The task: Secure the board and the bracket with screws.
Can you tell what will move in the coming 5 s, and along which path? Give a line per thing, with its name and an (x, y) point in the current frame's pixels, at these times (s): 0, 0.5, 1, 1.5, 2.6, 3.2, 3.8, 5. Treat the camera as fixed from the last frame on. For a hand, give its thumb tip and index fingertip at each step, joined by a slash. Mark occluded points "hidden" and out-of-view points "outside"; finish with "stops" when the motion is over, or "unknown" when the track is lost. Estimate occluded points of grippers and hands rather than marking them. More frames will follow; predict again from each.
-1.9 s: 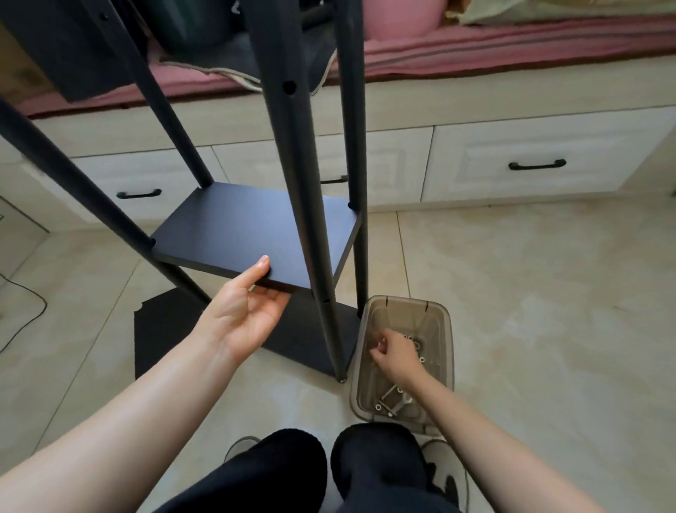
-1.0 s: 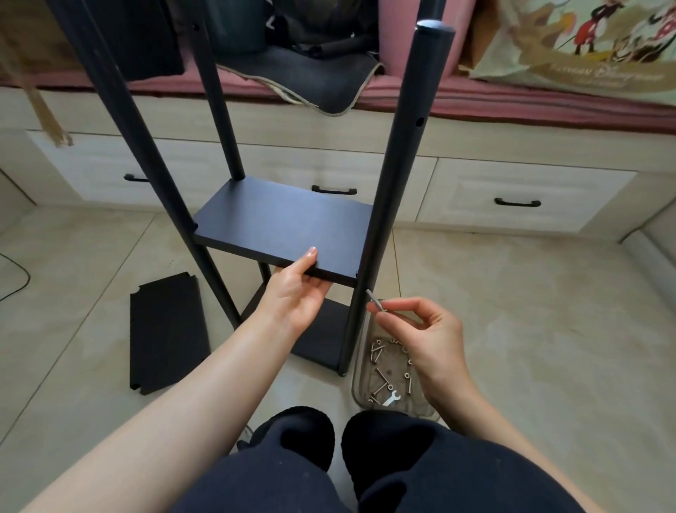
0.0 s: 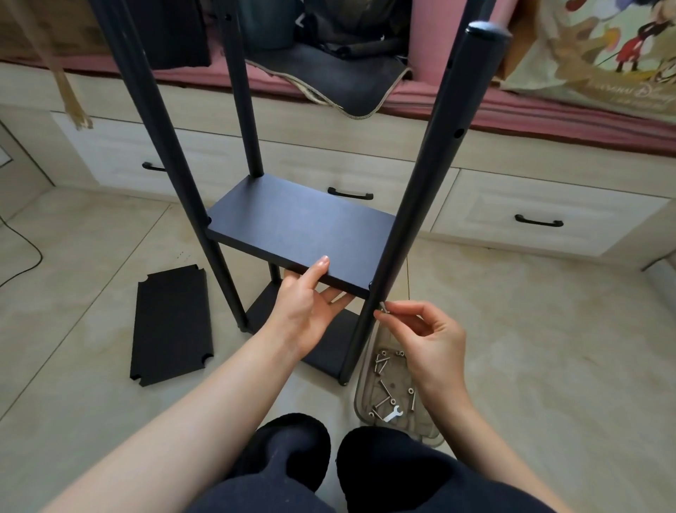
black four-pole shelf rack: (303, 230) (304, 231) (304, 230) (302, 228) (301, 229) (303, 224) (309, 225) (320, 229)
left hand: (330, 259)/(325, 244) (331, 260)/(325, 245) (330, 259)/(326, 244) (326, 258)/(323, 243) (326, 258)/(328, 247) (375, 313)/(369, 252) (382, 299)/(384, 248) (377, 299)/(379, 261)
right hand: (378, 317)/(389, 309) (377, 314)/(387, 306) (372, 311)/(391, 276) (365, 305)/(358, 274) (365, 305)/(371, 252) (369, 305)/(364, 262) (396, 285)/(403, 240) (402, 393)/(393, 388)

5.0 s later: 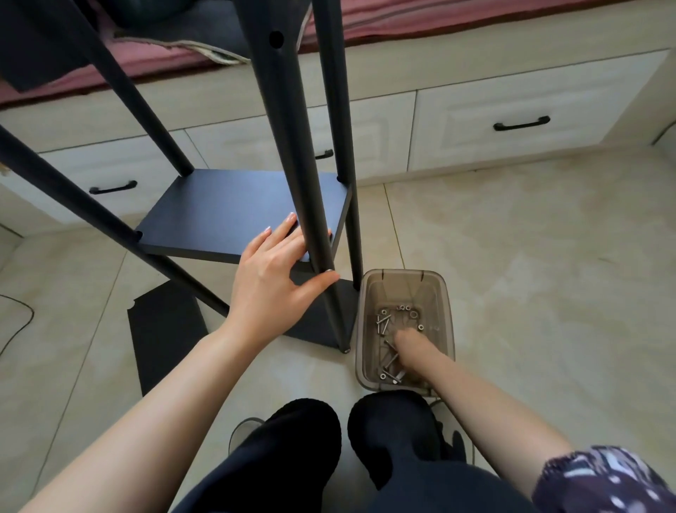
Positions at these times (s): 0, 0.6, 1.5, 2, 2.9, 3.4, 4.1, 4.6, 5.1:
black four-pole shelf rack: (245, 214) (245, 213) (240, 215) (240, 221) (108, 254) outside outside outside outside
left hand: (333, 271)/(325, 229) (334, 271)/(326, 228) (336, 269)/(315, 246) (332, 270)/(309, 225) (194, 274)/(148, 224) (22, 302)/outside outside outside outside
right hand: (408, 347)/(400, 344) (396, 353)/(402, 351) (343, 258)/(327, 272) (331, 266)/(306, 272) (216, 251)/(211, 279) (78, 258)/(101, 284) outside (32, 407)/(31, 433) (75, 391)/(70, 418)

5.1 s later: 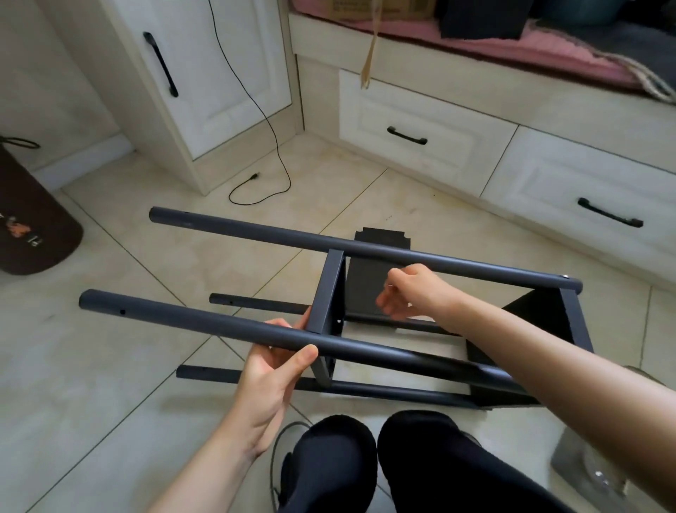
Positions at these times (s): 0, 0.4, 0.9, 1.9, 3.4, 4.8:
black four-pole shelf rack: (328, 312) (312, 328) (314, 337) (324, 321) stops
silver screw: hidden hidden (309, 378) (314, 349) (311, 370) (316, 372)
left hand: (309, 355)/(294, 328) (293, 384)/(276, 352) (288, 386)/(266, 356) (292, 346)/(297, 355) (328, 287)/(321, 284) (336, 280)/(325, 292)
right hand: (390, 280)/(383, 297) (368, 308)/(367, 327) (376, 293)/(370, 307) (371, 281)/(366, 287) (364, 240)/(376, 244) (368, 241)/(376, 243)

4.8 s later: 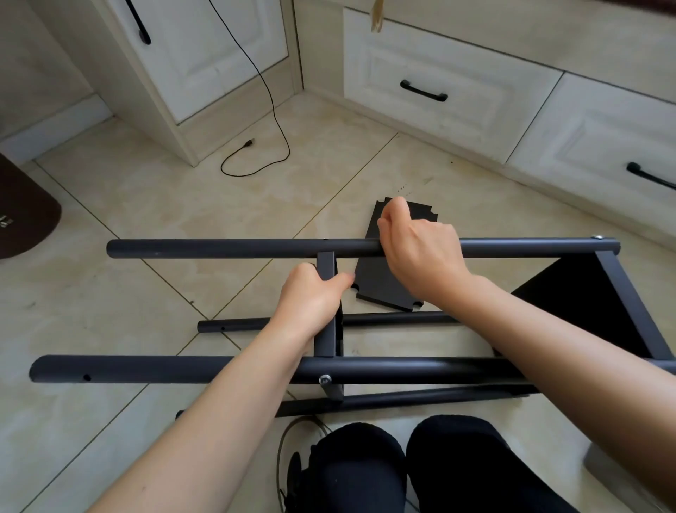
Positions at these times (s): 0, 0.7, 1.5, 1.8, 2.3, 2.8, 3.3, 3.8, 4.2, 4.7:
black four-pole shelf rack: (331, 319) (332, 322) (329, 322) (328, 325) (327, 323) (325, 327) (324, 336) (328, 336) stops
small silver nut: hidden hidden hidden (358, 317) (353, 331) (347, 345) (340, 361) hidden hidden hidden
left hand: (347, 268)/(334, 282) (345, 399)/(351, 296) (349, 404)/(354, 306) (338, 405)/(356, 309) (334, 397)/(349, 313) (339, 391)/(330, 320) (336, 407)/(323, 331) (336, 405)/(348, 326) (340, 400)/(344, 294) (341, 399)/(345, 298)
right hand: (386, 220)/(395, 222) (377, 304)/(372, 305) (360, 323)/(353, 327) (358, 313)/(345, 321) (334, 341)/(336, 343) (330, 347)/(337, 354) (339, 365)/(337, 362) (331, 377)/(329, 376) (329, 371)/(332, 377) (331, 368)/(334, 371)

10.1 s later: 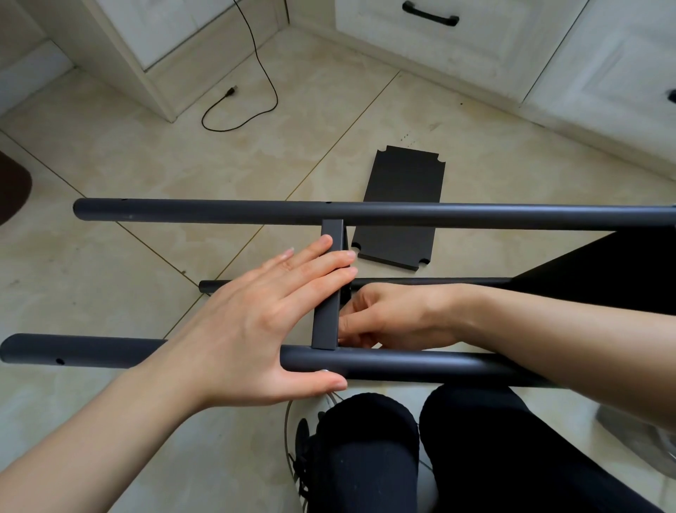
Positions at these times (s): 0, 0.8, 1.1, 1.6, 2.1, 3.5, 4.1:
black four-pole shelf rack: (330, 298) (329, 298) (329, 298) (329, 299) (332, 301) (336, 304) (400, 217)
silver screw: hidden hidden hidden hidden hidden (324, 339) (387, 260)
left hand: (349, 372)/(350, 263) (351, 374)/(351, 264) (351, 374)/(350, 262) (349, 374)/(349, 261) (351, 374)/(353, 259) (300, 324)/(305, 323) (367, 209)/(361, 218)
right hand: (325, 336)/(340, 348) (331, 339)/(332, 349) (334, 335)/(322, 336) (334, 339)/(336, 350) (331, 321)/(335, 338) (428, 199)/(413, 186) (551, 116)/(536, 122)

